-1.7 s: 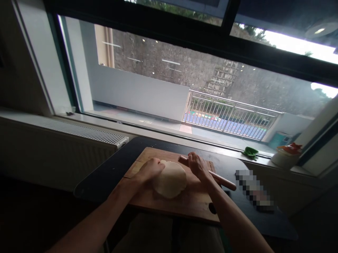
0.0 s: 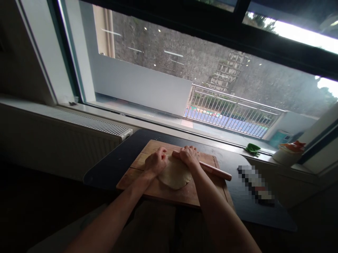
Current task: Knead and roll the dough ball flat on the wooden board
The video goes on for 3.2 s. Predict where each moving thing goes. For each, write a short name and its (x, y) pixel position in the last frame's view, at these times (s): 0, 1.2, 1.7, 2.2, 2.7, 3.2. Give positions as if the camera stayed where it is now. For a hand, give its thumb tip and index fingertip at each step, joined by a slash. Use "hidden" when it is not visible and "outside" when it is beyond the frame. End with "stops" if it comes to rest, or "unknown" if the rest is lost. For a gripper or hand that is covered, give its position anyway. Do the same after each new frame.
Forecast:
wooden rolling pin: (202, 165) (202, 167) (203, 165) (219, 171) (207, 171) (205, 172)
right hand: (184, 148)/(185, 151) (182, 150)/(184, 152) (187, 147)/(188, 149) (201, 150)/(200, 155) (189, 152)/(188, 156) (184, 153)/(185, 156)

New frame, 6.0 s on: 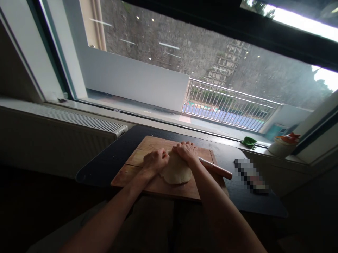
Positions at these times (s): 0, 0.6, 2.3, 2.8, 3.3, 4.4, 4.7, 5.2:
wooden rolling pin: (202, 162) (203, 161) (217, 168) (207, 165) (202, 166) (203, 161) (204, 163) (204, 164)
left hand: (167, 154)/(164, 158) (168, 155)/(164, 158) (178, 151)/(173, 154) (166, 151)/(164, 156) stops
right hand: (179, 146)/(181, 147) (178, 145)/(182, 146) (194, 147)/(195, 155) (187, 147)/(187, 153) (178, 150)/(180, 151) (184, 142)/(185, 142) (179, 144)/(180, 145) (179, 144)/(179, 149)

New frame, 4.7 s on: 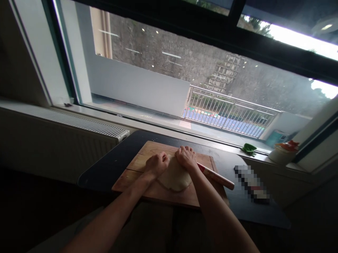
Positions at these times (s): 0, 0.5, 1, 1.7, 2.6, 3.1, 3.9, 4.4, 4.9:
flattened pale dough: (174, 174) (175, 175) (175, 176) (175, 175) (174, 176) (174, 175) (173, 176) (174, 175) (180, 164)
wooden rolling pin: (204, 170) (204, 170) (203, 171) (207, 169) (205, 170) (205, 171) (204, 175) (209, 172) (223, 177)
left hand: (168, 158)/(166, 161) (168, 158)/(166, 161) (167, 158)/(166, 161) (167, 158)/(166, 160) (168, 158)/(166, 162) (168, 158)/(167, 161) (168, 158)/(166, 161) (168, 155)/(166, 159) (176, 153)/(174, 158)
right hand: (180, 150)/(180, 151) (179, 150)/(179, 155) (185, 151)/(182, 156) (184, 150)/(184, 157) (179, 154)/(179, 151) (177, 153)/(178, 153) (176, 154)/(177, 154) (191, 146)/(189, 149) (199, 154)/(199, 161)

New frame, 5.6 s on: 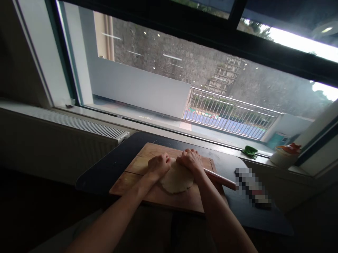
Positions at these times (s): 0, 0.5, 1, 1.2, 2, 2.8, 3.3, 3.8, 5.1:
flattened pale dough: (176, 177) (176, 176) (175, 178) (176, 177) (173, 177) (175, 186) stops
left hand: (170, 158)/(167, 161) (170, 158)/(167, 160) (170, 159)/(168, 162) (170, 158)/(167, 161) (172, 157)/(171, 160) (179, 162)/(178, 165) (178, 165)/(175, 167) stops
right hand: (185, 153)/(186, 154) (184, 154)/(186, 156) (182, 159)/(182, 160) (184, 153)/(185, 154) (186, 157)/(187, 163) unknown

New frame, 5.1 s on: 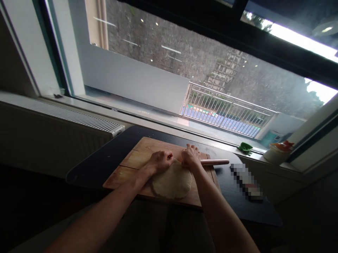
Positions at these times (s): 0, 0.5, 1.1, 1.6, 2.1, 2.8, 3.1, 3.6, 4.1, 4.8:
wooden rolling pin: (205, 162) (208, 166) (208, 168) (206, 162) (211, 164) (205, 165) (207, 171) (204, 164) (205, 170) (205, 168)
right hand: (187, 150)/(187, 147) (187, 154)/(188, 150) (189, 155)/(189, 150) (195, 147)/(191, 146) (200, 152)/(198, 156) (188, 150)/(188, 149) (190, 160)/(190, 155) (184, 149)/(183, 143) (187, 155)/(186, 152) (188, 150)/(186, 153)

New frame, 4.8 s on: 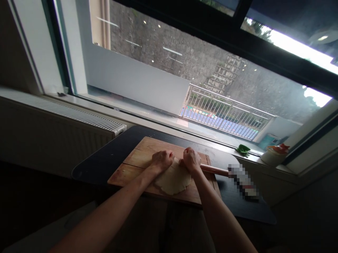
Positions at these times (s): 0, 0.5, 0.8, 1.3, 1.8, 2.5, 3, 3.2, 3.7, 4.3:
wooden rolling pin: (204, 168) (204, 165) (206, 168) (205, 165) (206, 170) (214, 169) (212, 171) (208, 170) (207, 172) (207, 169)
right hand: (188, 150)/(186, 153) (188, 148)/(187, 150) (189, 155)/(191, 148) (189, 150)/(190, 144) (188, 157)/(189, 152) (198, 155)/(198, 158) (195, 153)/(194, 161) (190, 154)/(189, 158) (188, 156)/(188, 157) (188, 152)/(188, 153)

